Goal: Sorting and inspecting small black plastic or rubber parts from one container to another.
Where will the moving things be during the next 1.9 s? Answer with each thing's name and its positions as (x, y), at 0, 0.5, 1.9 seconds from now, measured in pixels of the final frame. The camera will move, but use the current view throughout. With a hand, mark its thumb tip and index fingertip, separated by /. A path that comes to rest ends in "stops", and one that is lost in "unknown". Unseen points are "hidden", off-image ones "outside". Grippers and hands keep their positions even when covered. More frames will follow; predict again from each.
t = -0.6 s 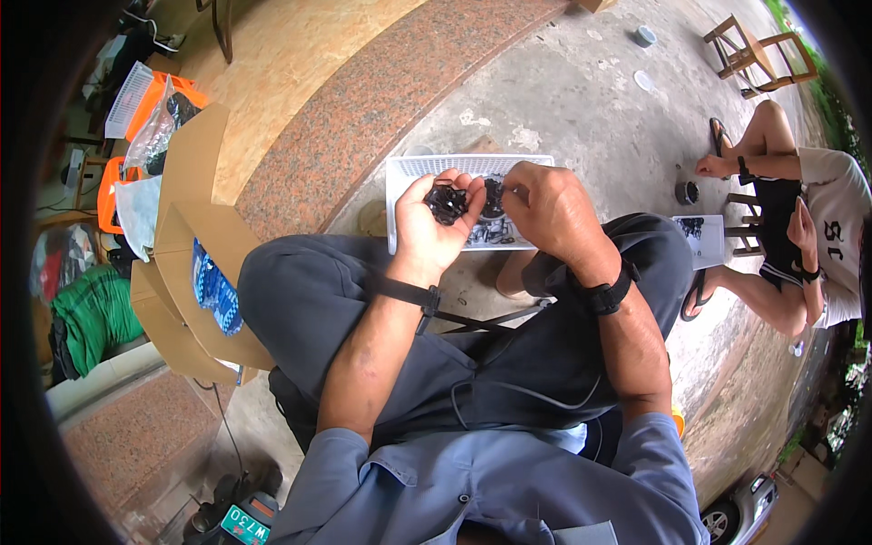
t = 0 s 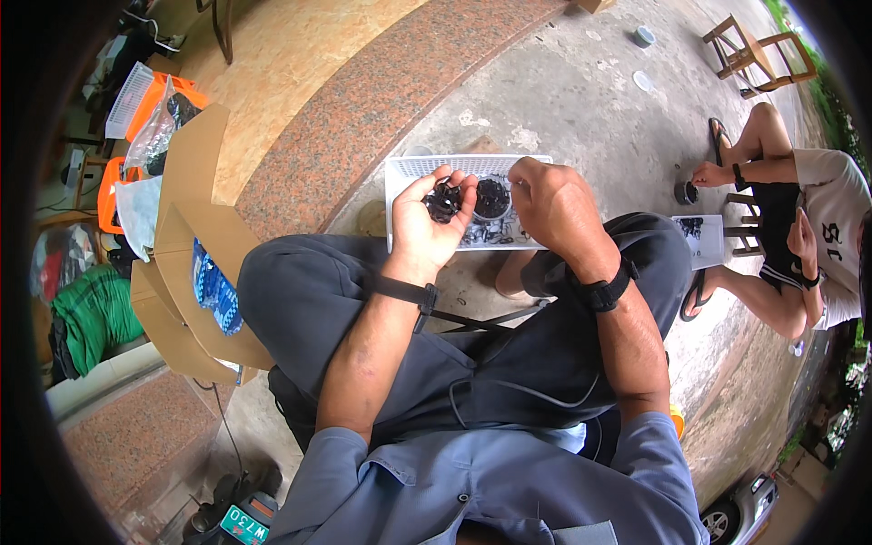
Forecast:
handful of small black parts: (443, 202) (447, 204) (466, 212)
left hand: (434, 176)/(445, 172) (435, 175)/(456, 174) (451, 182)/(466, 180)
right hand: (523, 184)/(521, 183) (465, 228)/(463, 193) (477, 232)/(473, 185)

